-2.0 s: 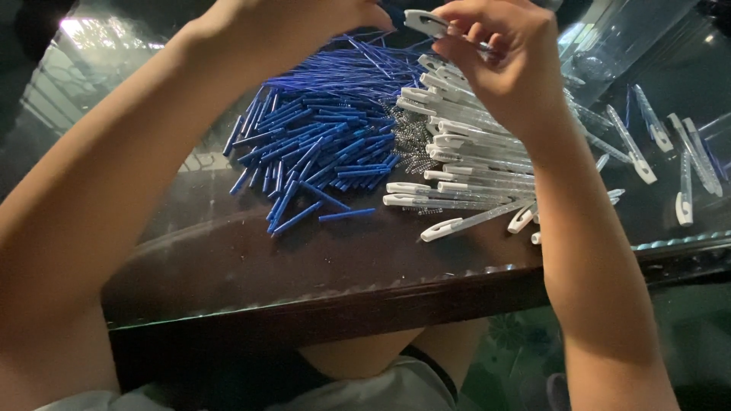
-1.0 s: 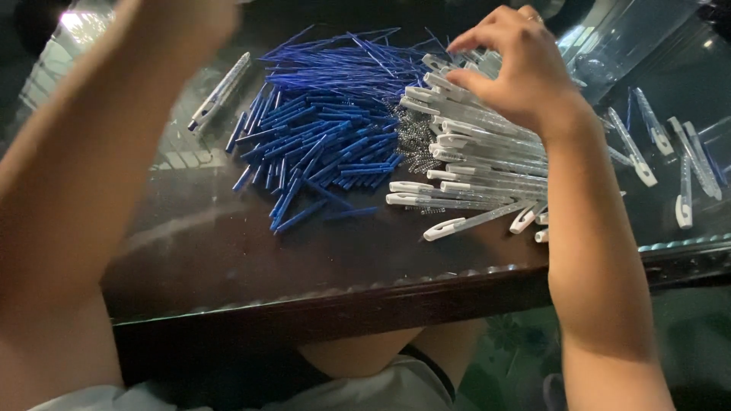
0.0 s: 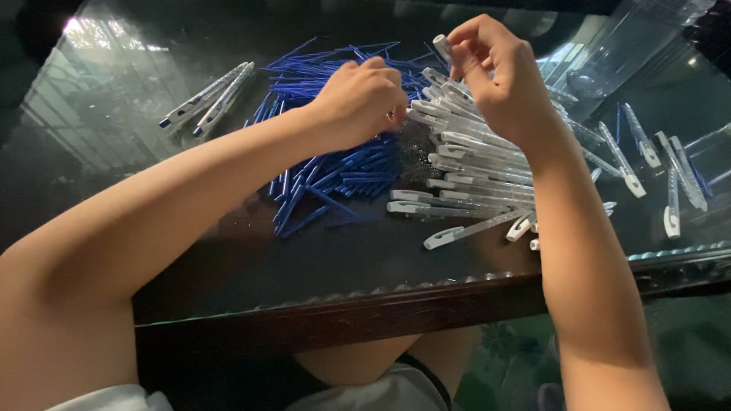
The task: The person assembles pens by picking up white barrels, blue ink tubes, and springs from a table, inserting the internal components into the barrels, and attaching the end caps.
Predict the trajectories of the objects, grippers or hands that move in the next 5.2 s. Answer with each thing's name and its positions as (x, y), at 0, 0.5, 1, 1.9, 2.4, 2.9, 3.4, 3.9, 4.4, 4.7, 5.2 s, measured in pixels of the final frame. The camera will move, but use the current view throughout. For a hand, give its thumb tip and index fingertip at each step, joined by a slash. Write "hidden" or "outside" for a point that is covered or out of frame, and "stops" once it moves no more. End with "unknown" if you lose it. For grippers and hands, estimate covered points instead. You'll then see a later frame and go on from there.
clear pen barrel with white clip: (455, 59) (448, 87) (444, 86) (461, 52) (449, 63) (462, 67) (464, 77) (463, 77) (468, 74) (469, 73) (489, 51)
thin blue ink refill: hidden hidden hidden hidden hidden hidden hidden hidden hidden (387, 88) (415, 53)
left hand: (400, 130)/(399, 122) (397, 66)/(397, 67) (404, 67)/(403, 66) (324, 73)/(326, 74) (313, 65)/(325, 70) (426, 89)/(424, 77) (299, 116)/(299, 104) (345, 103)/(344, 92) (346, 102)/(344, 95) (346, 99)/(349, 91) (377, 27)/(389, 27)
right hand: (452, 53)/(447, 51) (445, 83)/(441, 97) (444, 84)/(437, 82) (464, 49)/(452, 46) (453, 56)/(435, 51) (429, 85)/(431, 78) (436, 90)/(437, 86) (438, 92)/(440, 92) (443, 86)/(447, 91) (443, 85)/(449, 89) (459, 56)/(465, 67)

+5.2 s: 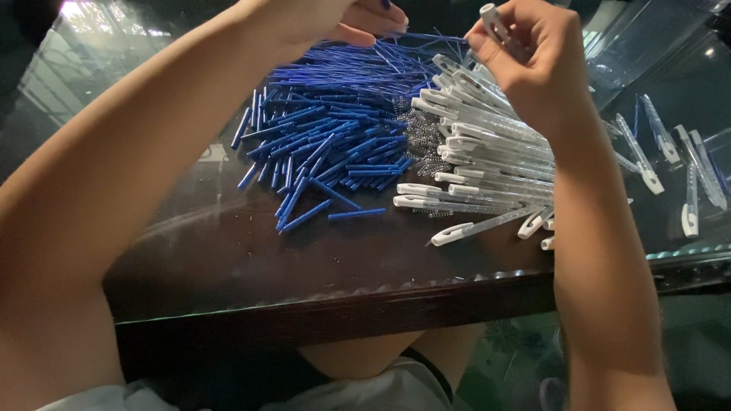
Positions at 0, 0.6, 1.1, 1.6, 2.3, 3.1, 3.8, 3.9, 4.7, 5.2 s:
clear pen barrel with white clip: (504, 33) (520, 21) (520, 19) (524, 18) (506, 19) (500, 30) (445, 73) (441, 71) (413, 92) (190, 71)
thin blue ink refill: (425, 35) (445, 10) (470, 6) (472, 5) (453, 9) (472, 3) (444, 77) (439, 75) (413, 93) (191, 72)
left hand: (386, 7)/(398, 8) outside outside outside outside outside (372, 63)/(348, 97) (368, 54)/(372, 55) (367, 89)/(379, 84) (162, 89)/(123, 108)
right hand: (472, 39)/(477, 51) (487, 17)/(501, 49) (488, 9)/(502, 47) (491, 8)/(501, 40) (473, 14)/(487, 50) (469, 32)/(466, 21) (425, 85)/(408, 60) (419, 88)/(405, 57) (391, 111)/(379, 46) (436, 89)/(439, 61)

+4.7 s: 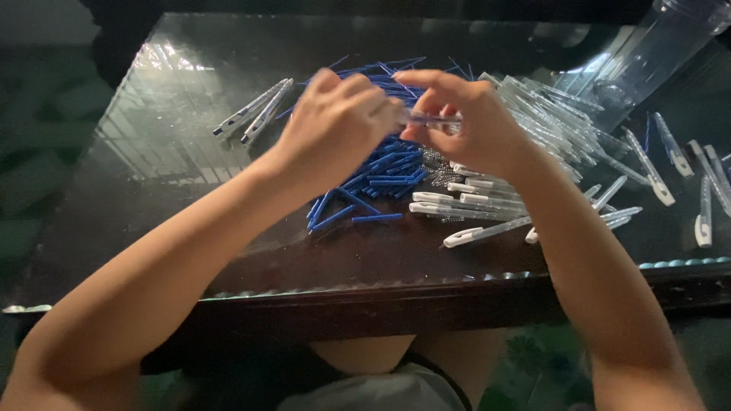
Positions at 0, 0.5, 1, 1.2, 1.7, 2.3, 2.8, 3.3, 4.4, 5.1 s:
clear pen barrel with white clip: (427, 119) (231, 104) (230, 118) stops
clear pen barrel with white clip: hidden hidden hidden (483, 103) (479, 87) (471, 102) (492, 81) (495, 62) (484, 101) (481, 106)
thin blue ink refill: (429, 119) (231, 104) hidden hidden hidden hidden hidden hidden hidden hidden
small metal spring: hidden hidden hidden hidden hidden (443, 95) (463, 75) hidden hidden hidden
left hand: (387, 116)/(397, 112) (206, 119)/(173, 136) (343, 94)/(346, 107) (415, 137)/(420, 124) (409, 135)/(413, 133) (435, 92)/(438, 94) (458, 77)/(454, 77) (384, 114)/(378, 105) (341, 120)/(346, 115) (348, 119)/(376, 97)
right hand: (409, 135)/(397, 79) (452, 115)/(455, 89) (474, 103)/(486, 95) (475, 104)/(480, 103) (470, 74)/(467, 75) (468, 105)/(451, 93) (468, 91)/(456, 81) (495, 55)/(490, 71) (461, 113)/(463, 112) (461, 119)/(460, 116)

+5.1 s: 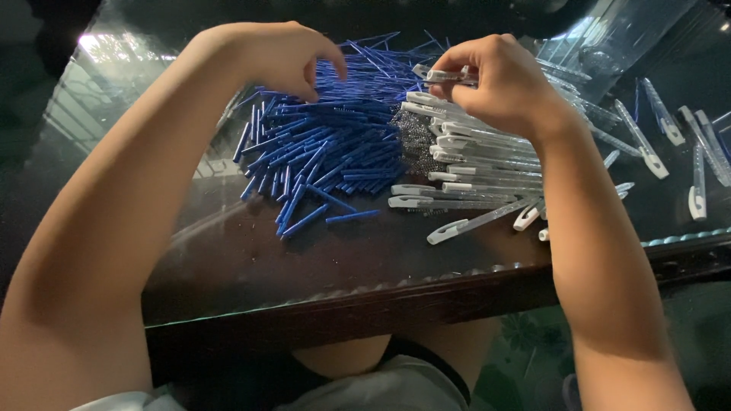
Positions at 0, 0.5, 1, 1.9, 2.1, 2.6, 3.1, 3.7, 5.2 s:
clear pen barrel with white clip: (453, 76) (453, 77) (453, 72) (466, 52) (466, 46) (446, 53) (416, 56) (356, 65) (214, 19)
thin blue ink refill: hidden (363, 72) (396, 67) (394, 26) (394, 30) (401, 44) (416, 58) (368, 66) (215, 20)
left hand: (317, 100)/(346, 74) (331, 72)/(335, 67) (366, 68)/(376, 63) (353, 20)/(360, 19) (352, 28)/(361, 34) (377, 44)/(391, 39) (340, 60)/(310, 68) (329, 82)/(303, 82) (164, 20)/(164, 33)
right hand: (433, 91)/(432, 89) (433, 93)/(432, 88) (430, 87)/(430, 85) (455, 60)/(441, 43) (456, 52)/(438, 37) (431, 65)/(416, 39) (393, 71)/(399, 51) (345, 80)/(341, 60) (423, 80)/(430, 62)

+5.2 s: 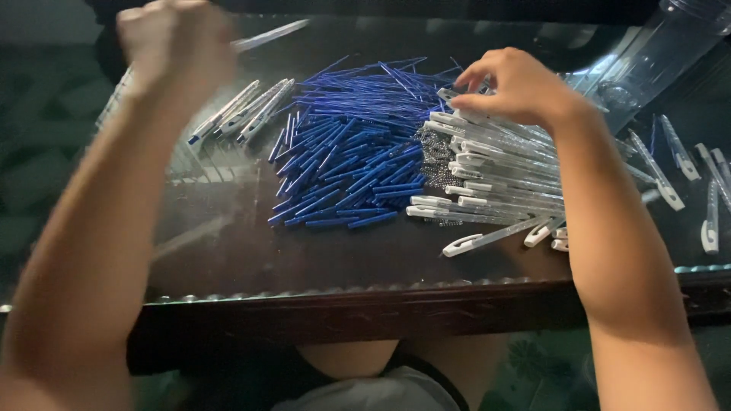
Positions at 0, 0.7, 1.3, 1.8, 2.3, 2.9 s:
clear pen barrel with white clip: (260, 39) (215, 110) stops
clear pen barrel with white clip: (466, 100) (466, 53) (450, 77) (443, 85) (441, 91) (440, 93)
left hand: (215, 37)/(213, 48) (348, 105)/(353, 100) (367, 113)/(370, 115) (383, 124)/(384, 115) (363, 113)/(365, 104) (346, 117)/(350, 109)
right hand: (451, 107)/(459, 90) (465, 51)/(460, 59) (445, 80)/(441, 84) (437, 90)/(433, 90) (438, 97)/(434, 97) (438, 99)/(433, 97)

